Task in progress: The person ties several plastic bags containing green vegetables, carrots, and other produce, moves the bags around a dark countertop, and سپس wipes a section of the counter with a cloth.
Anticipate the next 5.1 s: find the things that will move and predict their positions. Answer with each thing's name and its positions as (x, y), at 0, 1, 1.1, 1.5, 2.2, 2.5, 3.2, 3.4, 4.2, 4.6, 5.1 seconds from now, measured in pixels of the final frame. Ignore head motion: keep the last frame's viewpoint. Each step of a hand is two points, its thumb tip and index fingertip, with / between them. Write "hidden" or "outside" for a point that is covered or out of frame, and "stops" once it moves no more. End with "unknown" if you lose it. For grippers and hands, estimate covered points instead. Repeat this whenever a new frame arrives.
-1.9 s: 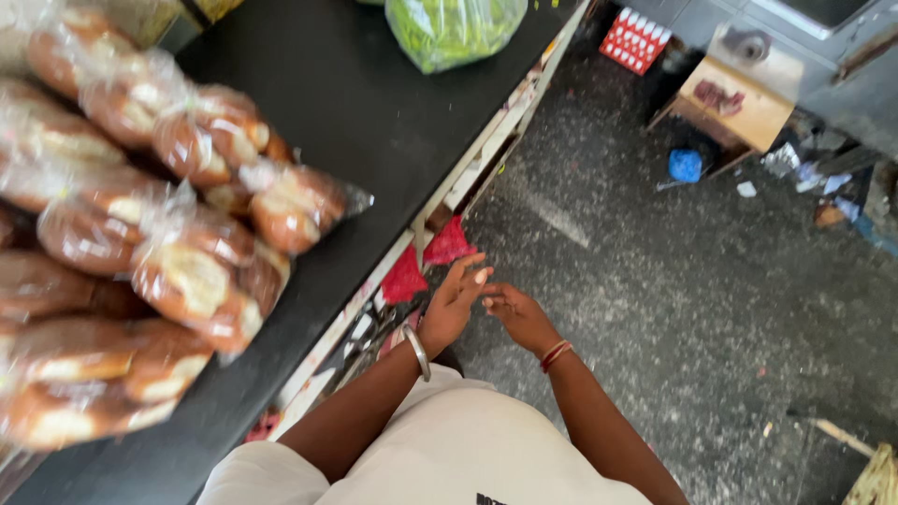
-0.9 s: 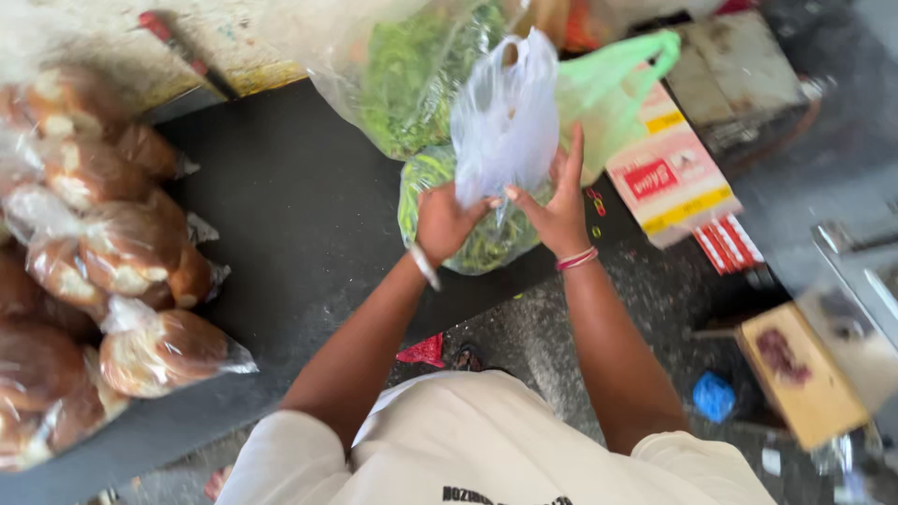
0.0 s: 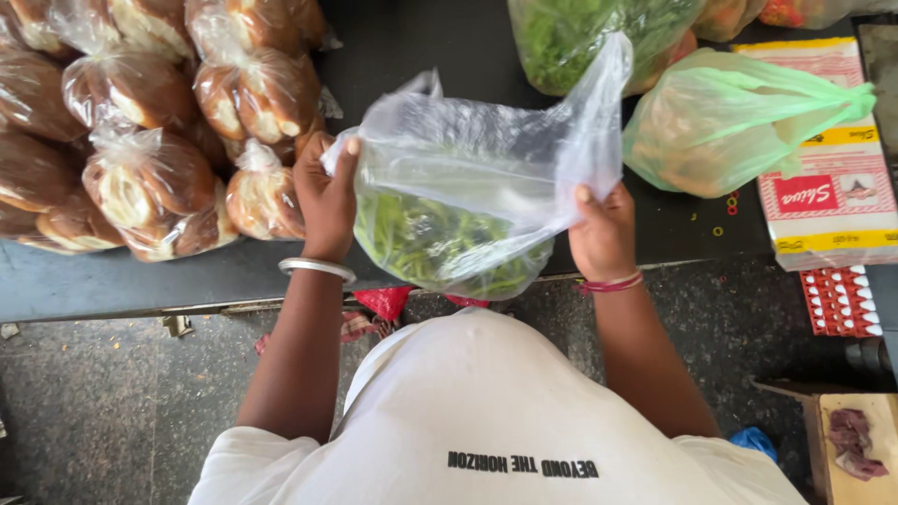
clear plastic bag of green chilies: (456, 217) (477, 195) (479, 198) (481, 199) (488, 202) (495, 205) (494, 208) (497, 208) (489, 201) stops
left hand: (356, 141)/(350, 151) (392, 129)/(420, 119) (386, 143)/(429, 130) (429, 195)/(447, 153) (484, 219)/(495, 201) (496, 224)/(497, 211) (494, 221)/(493, 214) (496, 221)/(496, 215) (483, 205)/(493, 188) (478, 193)/(484, 181) (488, 184)/(487, 138)
right hand: (580, 189)/(581, 158) (616, 73)/(603, 95) (593, 117)/(575, 133) (572, 157)/(554, 160) (552, 161)/(530, 161) (541, 164)/(518, 167) (535, 165)/(514, 167) (534, 164)/(513, 167) (525, 146)/(507, 148) (507, 161)/(506, 129) (495, 229)/(532, 135)

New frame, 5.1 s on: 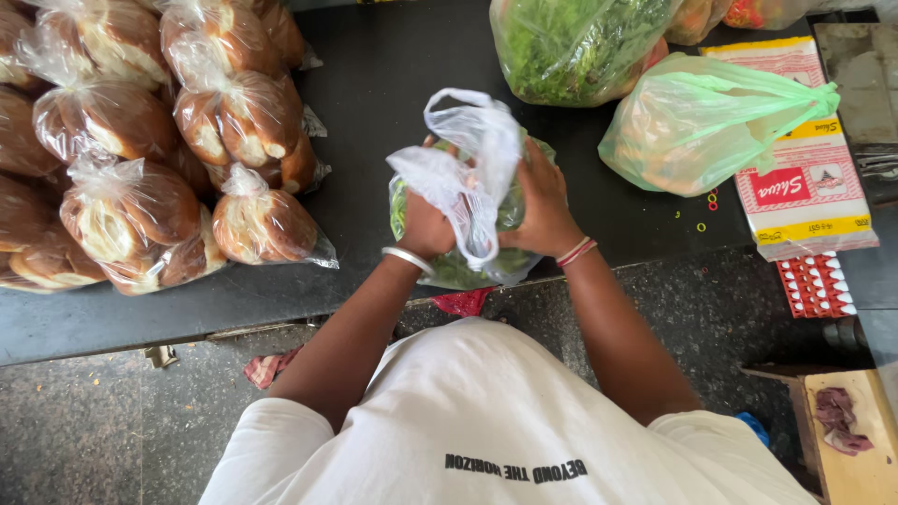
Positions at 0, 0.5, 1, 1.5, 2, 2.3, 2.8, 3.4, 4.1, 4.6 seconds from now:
left hand: (476, 195)/(471, 150) (490, 210)/(489, 187) (478, 202)/(480, 180) (472, 215)/(490, 165) (457, 213)/(473, 187) (480, 230)/(503, 194) (494, 209)/(483, 150) (457, 175)/(457, 190) (485, 193)/(488, 197) (470, 167)/(461, 172)
right hand: (486, 238)/(514, 144) (471, 229)/(474, 188) (480, 243)/(479, 182) (532, 157)/(521, 156) (516, 150)/(512, 157) (493, 164)/(488, 167) (528, 185)/(502, 166) (551, 220)/(536, 199) (525, 121)/(517, 82) (484, 209)/(466, 161)

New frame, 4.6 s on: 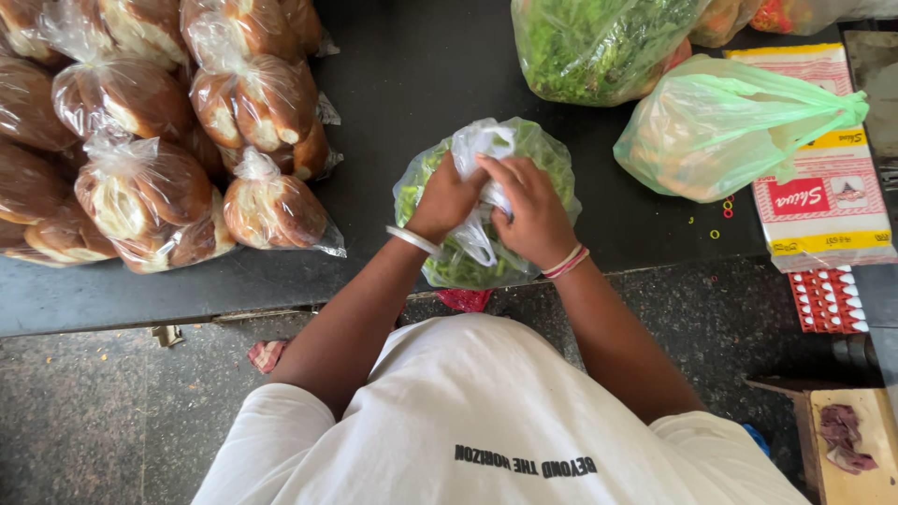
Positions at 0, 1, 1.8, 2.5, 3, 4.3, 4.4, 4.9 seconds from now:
left hand: (487, 161)/(478, 165) (490, 193)/(498, 162) (491, 197)/(472, 182) (423, 199)/(399, 205) (449, 219)/(447, 144) (507, 231)/(481, 163) stops
right hand: (500, 204)/(485, 154) (503, 197)/(531, 118) (553, 159)/(543, 158) (591, 167)/(579, 168) (565, 167)/(562, 132) unknown

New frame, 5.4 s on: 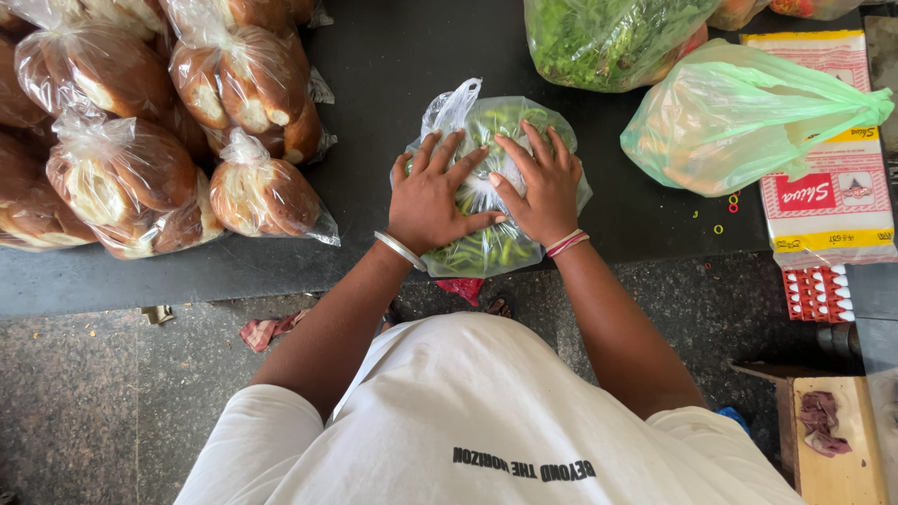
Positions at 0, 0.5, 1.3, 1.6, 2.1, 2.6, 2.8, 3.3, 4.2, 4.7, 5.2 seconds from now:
left hand: (504, 220)/(481, 150) (504, 220)/(481, 150) (491, 198)/(470, 164) (489, 196)/(468, 163) (487, 195)/(467, 168) (488, 194)/(466, 173) (488, 195)/(466, 173) (487, 195)/(466, 173) (487, 196)/(464, 174) (484, 194)/(462, 160) (442, 181)/(418, 175)
right hand: (492, 177)/(499, 139) (492, 178)/(500, 139) (493, 161)/(517, 159) (498, 157)/(518, 160) (499, 157)/(516, 159) (501, 156)/(516, 157) (501, 156)/(517, 160) (502, 157)/(517, 163) (502, 157)/(516, 165) (506, 154)/(520, 162) (526, 165)/(536, 169)

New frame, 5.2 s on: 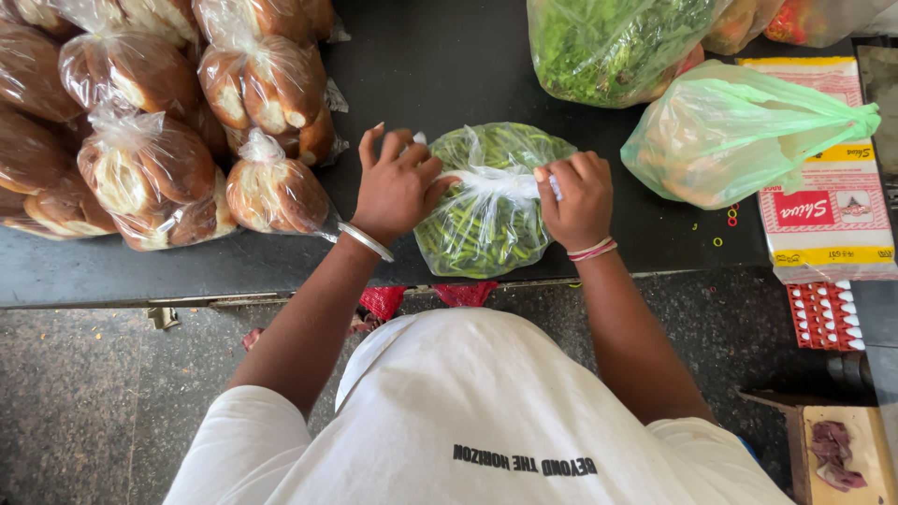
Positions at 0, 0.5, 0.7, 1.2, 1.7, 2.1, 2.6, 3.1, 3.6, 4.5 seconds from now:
clear plastic bag of green chilies: (491, 199) (495, 198) (492, 194) (488, 217) (494, 190) (492, 202) (486, 204) (486, 205) (491, 203) (484, 208)
left hand: (455, 181)/(432, 174) (442, 188)/(412, 192) (440, 154)/(422, 177) (552, 51)/(545, 83) (547, 107)/(537, 133) (515, 180)/(502, 163) (507, 154)/(489, 150) (505, 187)/(498, 147) (508, 170)/(497, 143) (494, 171)/(506, 164)
right hand: (536, 168)/(546, 173) (552, 174)/(559, 178) (550, 171)/(560, 188) (485, 174)/(488, 168) (501, 168)/(498, 154) (542, 146)/(549, 126) (525, 178)/(517, 150) (524, 160)/(527, 154) (518, 188)/(517, 151) (521, 184)/(576, 117)

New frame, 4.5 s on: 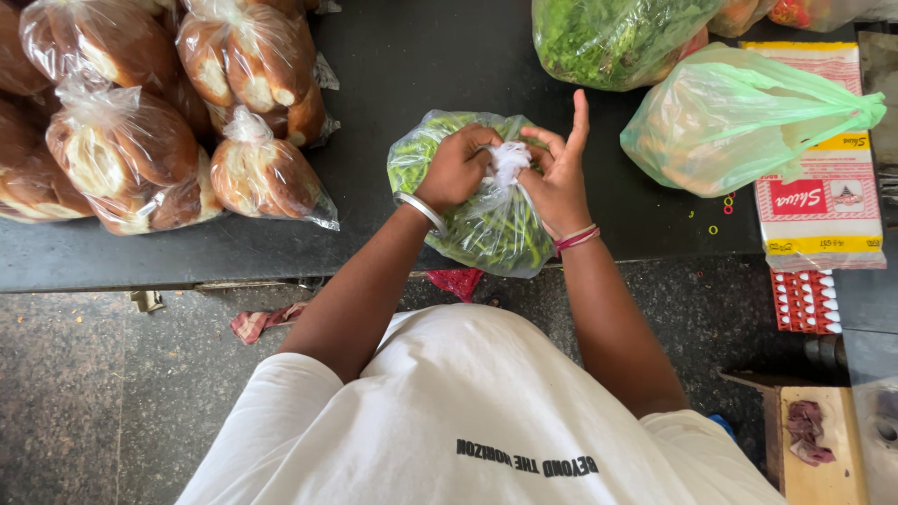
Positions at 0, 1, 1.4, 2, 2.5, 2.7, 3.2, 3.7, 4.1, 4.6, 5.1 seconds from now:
clear plastic bag of green chilies: (477, 194) (478, 190) (478, 194) (489, 191) (484, 191) (446, 166) (382, 34) (383, 13) stops
clear plastic bag of leafy greens: (619, 41) (619, 41) (619, 41) (619, 41) (619, 41) (619, 41) (619, 41) (619, 41) (619, 41) outside (606, 25)
left hand: (487, 155)/(499, 148) (486, 150)/(499, 145) (491, 143)/(499, 136) (421, 106)/(430, 103) (437, 195)/(398, 148) (425, 224)/(369, 170) (408, 224)/(367, 171) (472, 200)/(452, 146) (511, 199)/(498, 148) (482, 172)/(457, 122) (501, 102)/(512, 84)
right hand: (514, 168)/(571, 99) (533, 150)/(518, 138) (546, 163)/(537, 148) (549, 228)/(535, 230) (510, 265)/(574, 184) (488, 221)/(545, 153) (457, 54)/(468, 30) (614, 12)/outside outside outside (654, 106)/(657, 81)

